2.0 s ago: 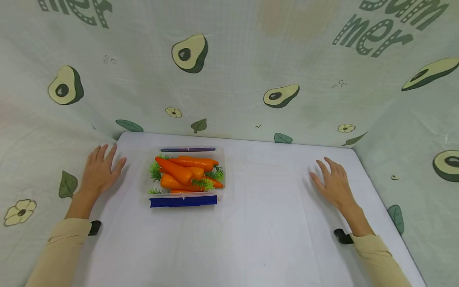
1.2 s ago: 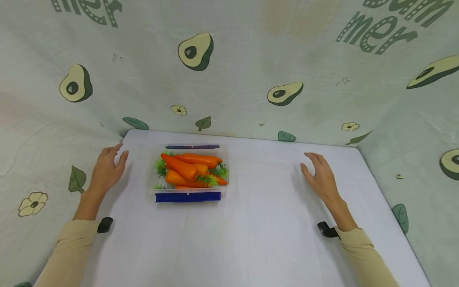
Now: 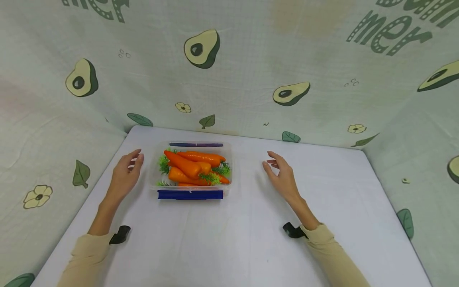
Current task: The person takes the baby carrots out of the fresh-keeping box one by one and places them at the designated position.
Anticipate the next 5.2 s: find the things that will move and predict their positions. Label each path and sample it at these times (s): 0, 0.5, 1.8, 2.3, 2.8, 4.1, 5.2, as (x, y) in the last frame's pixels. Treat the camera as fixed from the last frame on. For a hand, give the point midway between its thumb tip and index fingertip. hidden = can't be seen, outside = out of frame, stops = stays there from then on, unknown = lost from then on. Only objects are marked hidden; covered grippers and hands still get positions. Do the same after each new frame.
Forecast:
clear plastic box with blue clips: (192, 171) (192, 171) (192, 171) (199, 172) (208, 175) (223, 182) (223, 182)
orange carrot with green leaves: (185, 165) (185, 165) (185, 165) (191, 166) (200, 169) (215, 176) (216, 176)
orange carrot with green leaves: (202, 159) (202, 159) (203, 158) (209, 160) (219, 162) (233, 168) (235, 167)
light orange carrot with green leaves: (203, 167) (203, 167) (203, 167) (210, 169) (218, 172) (232, 179) (229, 180)
orange carrot with green leaves: (186, 177) (186, 177) (185, 177) (192, 179) (201, 181) (215, 189) (217, 189)
left hand: (138, 154) (144, 157) (151, 159) (157, 161) (166, 162) (183, 168) (184, 163)
right hand: (267, 159) (248, 160) (234, 163) (241, 164) (249, 167) (266, 177) (237, 161)

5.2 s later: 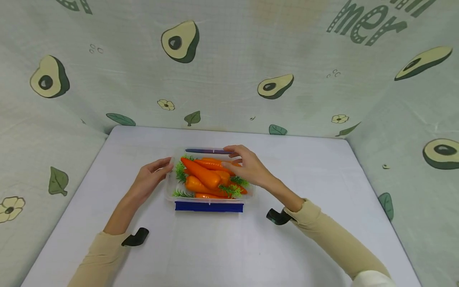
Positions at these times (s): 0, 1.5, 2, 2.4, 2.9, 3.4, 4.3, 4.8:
orange carrot with green leaves: (203, 174) (202, 172) (210, 160) (227, 147) (253, 138) (270, 143) (270, 162) (269, 164)
right hand: (224, 158) (207, 175) (216, 166) (231, 154) (258, 142) (274, 146) (274, 164) (274, 165)

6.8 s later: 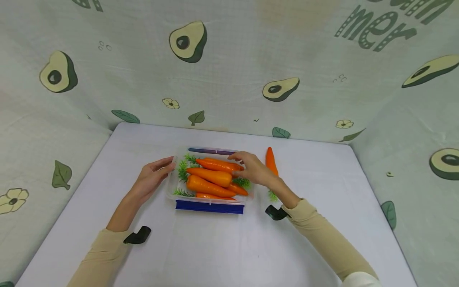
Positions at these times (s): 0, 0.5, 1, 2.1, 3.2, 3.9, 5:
orange carrot with green leaves: (219, 165) (219, 166) (219, 164) (247, 134) (283, 150) (288, 165) (292, 170)
right hand: (231, 167) (228, 170) (228, 168) (250, 141) (289, 157) (294, 171) (295, 166)

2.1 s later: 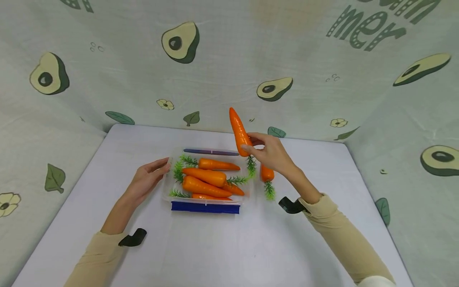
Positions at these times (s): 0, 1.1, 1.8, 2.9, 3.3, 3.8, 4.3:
orange carrot with green leaves: (240, 134) (276, 150) (281, 165) (284, 170) stops
right hand: (245, 141) (283, 156) (289, 170) (290, 166) (281, 160) (262, 157) (241, 159)

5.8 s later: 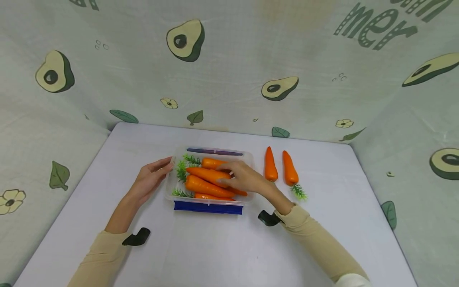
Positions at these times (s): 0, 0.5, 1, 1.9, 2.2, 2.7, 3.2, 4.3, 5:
light orange carrot with green leaves: (210, 175) (214, 165) (225, 150) (271, 146) (283, 150) (301, 156) (306, 167) (303, 170) (303, 170)
right hand: (216, 178) (221, 169) (234, 156) (278, 153) (291, 157) (310, 163) (315, 173) (311, 169) (282, 159)

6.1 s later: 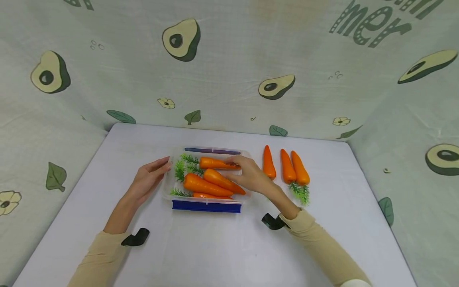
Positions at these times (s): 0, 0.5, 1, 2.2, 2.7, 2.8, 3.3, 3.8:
orange carrot with green leaves: (204, 186) (204, 186) (203, 186) (241, 153) (266, 150) (272, 151) (292, 154) (311, 160)
right hand: (224, 171) (210, 182) (206, 189) (244, 158) (269, 153) (274, 153) (297, 155) (316, 161)

